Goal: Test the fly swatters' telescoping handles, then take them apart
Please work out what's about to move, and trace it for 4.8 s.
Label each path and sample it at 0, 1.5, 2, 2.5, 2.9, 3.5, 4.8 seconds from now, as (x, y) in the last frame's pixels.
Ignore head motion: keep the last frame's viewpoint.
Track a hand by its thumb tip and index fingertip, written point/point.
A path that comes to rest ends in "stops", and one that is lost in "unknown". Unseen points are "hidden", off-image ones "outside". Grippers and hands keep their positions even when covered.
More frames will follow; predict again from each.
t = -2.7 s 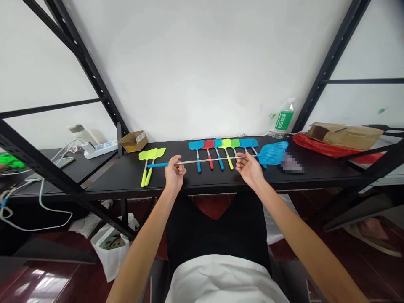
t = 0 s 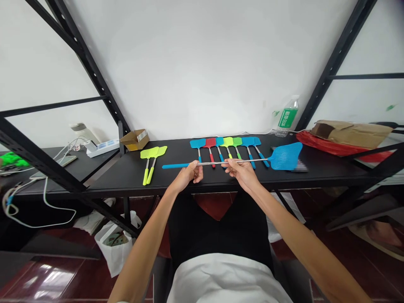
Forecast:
blue telescoping fly swatter: (234, 162) (226, 159) (229, 158) (229, 159) (227, 159) (222, 164) (225, 161)
left hand: (198, 161)/(201, 173) (193, 160)/(195, 173) (191, 161)/(191, 175) (195, 161)/(193, 175) (195, 162)/(196, 175) (200, 162)/(200, 177) (190, 162)/(188, 173)
right hand: (228, 160)/(224, 162) (244, 146)/(235, 154) (251, 147)/(241, 155) (247, 147)/(238, 157) (246, 148)/(238, 157) (237, 153)/(228, 162) (239, 154)/(237, 159)

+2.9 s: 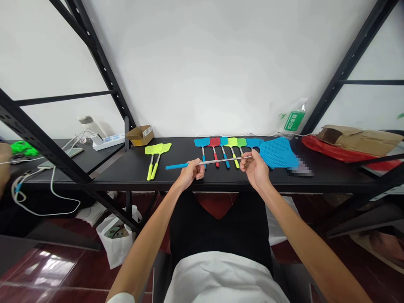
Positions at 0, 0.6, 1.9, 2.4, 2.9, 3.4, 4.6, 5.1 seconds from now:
blue telescoping fly swatter: (234, 158) (228, 163) (231, 161) (230, 160) (230, 160) (231, 160) (240, 161) (242, 164)
left hand: (201, 159)/(201, 172) (206, 160)/(205, 174) (196, 159)/(193, 170) (192, 158)/(190, 168) (193, 157)/(193, 167) (193, 157)/(193, 167) (201, 158)/(200, 169) (207, 166)/(206, 171)
right hand: (253, 148)/(244, 157) (244, 153)/(234, 161) (245, 154)/(242, 159) (249, 154)/(245, 159) (250, 153)/(245, 159) (249, 153)/(245, 159) (243, 155)/(237, 163) (237, 160)/(232, 166)

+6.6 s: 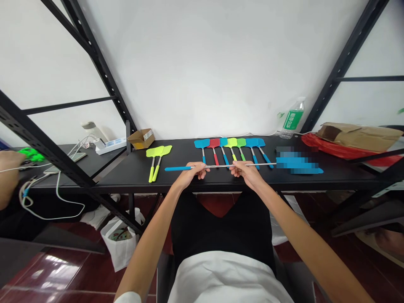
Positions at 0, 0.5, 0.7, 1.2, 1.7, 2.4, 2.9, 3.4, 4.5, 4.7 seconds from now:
blue telescoping fly swatter: (244, 165) (240, 164) (240, 163) (240, 163) (240, 164) (233, 158) (234, 158) (254, 159) (251, 160) (251, 160)
left hand: (206, 164)/(208, 172) (200, 161)/(196, 172) (202, 161)/(195, 173) (203, 162)/(198, 174) (202, 162)/(196, 174) (193, 157)/(189, 169) (190, 157)/(190, 168) (191, 157)/(189, 170) (192, 159)/(189, 173) (192, 159)/(189, 173)
right hand: (233, 162)/(230, 169) (236, 159)/(231, 166) (235, 160)/(231, 166) (234, 161)/(232, 167) (234, 161)/(230, 167) (262, 144)/(250, 156) (279, 143)/(265, 153) (298, 149)/(286, 154) (289, 150)/(281, 158) (287, 150)/(279, 158)

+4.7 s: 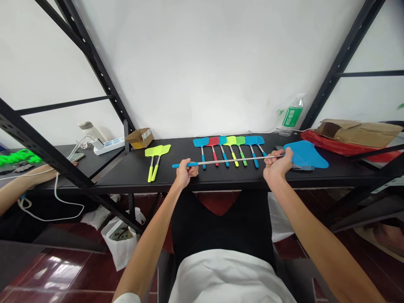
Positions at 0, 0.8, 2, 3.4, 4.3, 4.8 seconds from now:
blue telescoping fly swatter: (251, 158) (248, 160) (245, 160) (240, 162) (256, 158) (257, 156)
left hand: (192, 158)/(188, 173) (193, 158)/(189, 173) (195, 159)/(191, 174) (196, 159)/(193, 174) (208, 166)/(206, 165) (213, 172)/(210, 177)
right hand: (288, 148)/(279, 156) (284, 148)/(275, 157) (277, 148)/(265, 157) (268, 150)/(253, 159) (281, 144)/(268, 150) (278, 139)/(264, 152)

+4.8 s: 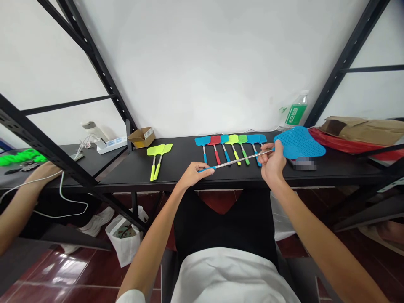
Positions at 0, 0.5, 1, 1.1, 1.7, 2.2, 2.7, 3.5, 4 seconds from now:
blue telescoping fly swatter: (259, 154) (259, 155) (258, 156) (258, 156) (257, 157) (257, 157) (254, 159) (247, 164) (222, 158)
left hand: (214, 171)/(211, 176) (214, 171)/(210, 176) (214, 171)/(210, 176) (214, 171)/(210, 176) (213, 171)/(210, 176) (214, 171)/(210, 176) (214, 171)/(210, 176) (224, 172)/(219, 178) (202, 166)/(205, 167)
right hand: (281, 137)/(266, 150) (281, 139)/(266, 153) (281, 140)/(265, 153) (280, 140)/(265, 154) (277, 142)/(261, 154) (275, 143)/(260, 155) (272, 144)/(258, 157) (252, 154)/(238, 164) (249, 153)/(245, 151)

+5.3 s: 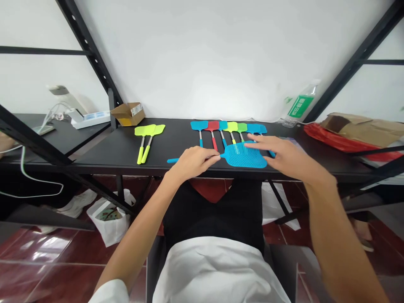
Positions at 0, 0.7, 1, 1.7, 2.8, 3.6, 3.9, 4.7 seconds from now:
blue telescoping fly swatter: (218, 156) (221, 162) (229, 159) (242, 161) (245, 161) (242, 157) (226, 143) (230, 152)
left hand: (219, 157)/(219, 160) (223, 162)/(218, 167) (222, 162)/(221, 158) (214, 159)/(213, 160) (217, 163)/(213, 179) (219, 158)/(215, 158) (201, 147)/(202, 147) (203, 154)/(204, 153)
right hand: (261, 161)/(248, 146) (249, 165)/(247, 167) (255, 162)/(247, 159) (232, 161)/(228, 162) (229, 165)/(227, 165) (230, 158)/(230, 162) (253, 136)/(252, 125) (256, 150)/(251, 147)

